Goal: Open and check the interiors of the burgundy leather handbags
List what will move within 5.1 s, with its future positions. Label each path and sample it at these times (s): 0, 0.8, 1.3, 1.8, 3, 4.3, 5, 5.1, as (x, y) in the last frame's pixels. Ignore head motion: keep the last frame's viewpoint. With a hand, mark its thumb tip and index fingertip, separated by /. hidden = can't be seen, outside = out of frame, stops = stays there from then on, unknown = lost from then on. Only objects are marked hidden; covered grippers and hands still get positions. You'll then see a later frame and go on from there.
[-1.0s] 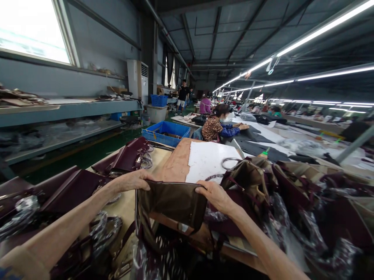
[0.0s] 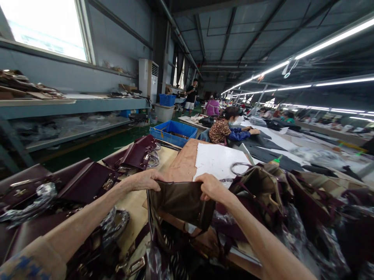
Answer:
burgundy leather handbag with tan lining: (178, 214) (178, 214) (176, 214) (179, 212) (178, 213) (183, 215) (180, 215) (184, 219)
left hand: (158, 192)/(171, 191) (158, 194)/(172, 192) (157, 194)/(172, 192) (165, 189)/(171, 191) (169, 184)/(179, 182) (181, 181)/(182, 185) (167, 177)/(166, 182) (181, 179)/(185, 181)
right hand: (205, 190)/(195, 190) (192, 181)/(194, 185) (183, 187)/(185, 185) (184, 185)/(187, 186) (186, 181)/(186, 185) (207, 191)/(209, 198) (206, 200)/(206, 203) (198, 193)/(197, 183)

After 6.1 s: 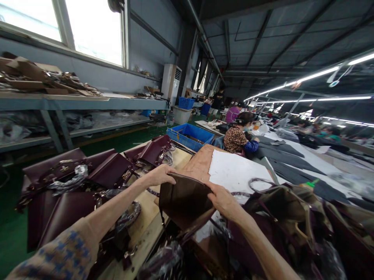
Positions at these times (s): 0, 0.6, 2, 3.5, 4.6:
left hand: (174, 183)/(178, 180) (173, 179)/(178, 174) (178, 179)/(179, 177) (176, 178)/(177, 179) (195, 180)/(201, 177)
right hand: (213, 196)/(202, 183) (204, 186)/(200, 179) (204, 185)/(201, 178) (202, 182)/(197, 182) (203, 180)/(197, 178)

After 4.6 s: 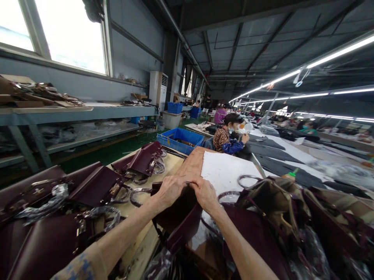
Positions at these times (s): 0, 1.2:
burgundy leather handbag with tan lining: (178, 214) (178, 223)
left hand: (184, 185)/(190, 182) (164, 193)/(165, 196)

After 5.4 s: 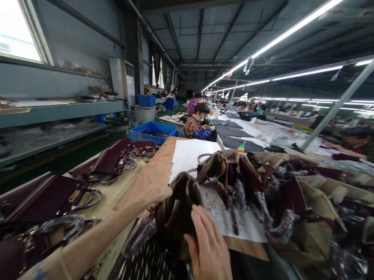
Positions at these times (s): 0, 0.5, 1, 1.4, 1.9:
burgundy leather handbag with tan lining: hidden (182, 214) (167, 207) (177, 207) (174, 209)
right hand: (184, 240)/(183, 219) (219, 218)/(219, 219) (197, 194)/(199, 194) (197, 194)/(198, 195) (198, 192)/(199, 192)

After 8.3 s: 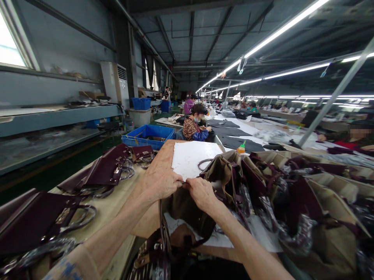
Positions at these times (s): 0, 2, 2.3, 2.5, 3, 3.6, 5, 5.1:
burgundy leather handbag with tan lining: (186, 218) (194, 235) (190, 248) (186, 244) (181, 230) (178, 235) (179, 231) (180, 233)
left hand: (182, 185)/(186, 190) (182, 187)/(181, 181) (186, 192)/(185, 184) unknown
right hand: (186, 185)/(188, 188) (225, 218)/(221, 208) (199, 204)/(193, 194) (194, 196)/(191, 196) (197, 198)/(196, 196) (184, 195)/(176, 183) (179, 199)/(176, 202) (183, 193)/(180, 196)

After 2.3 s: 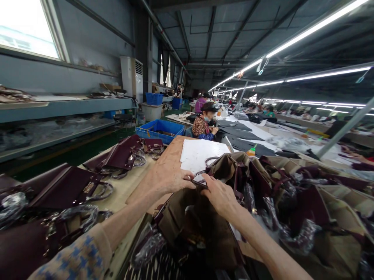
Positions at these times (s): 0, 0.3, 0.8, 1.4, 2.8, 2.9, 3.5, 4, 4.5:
burgundy leather handbag with tan lining: (196, 226) (192, 223) (188, 212) (187, 214) (187, 211) (188, 212) (191, 212) (194, 210) (192, 208)
right hand: (207, 192)/(202, 183) (202, 186)/(199, 186) (205, 187)/(204, 186) (194, 182)/(188, 172) (189, 185)/(186, 188) (193, 181)/(190, 183) (198, 188)/(196, 191) (200, 187)/(198, 190) (197, 179)/(195, 179)

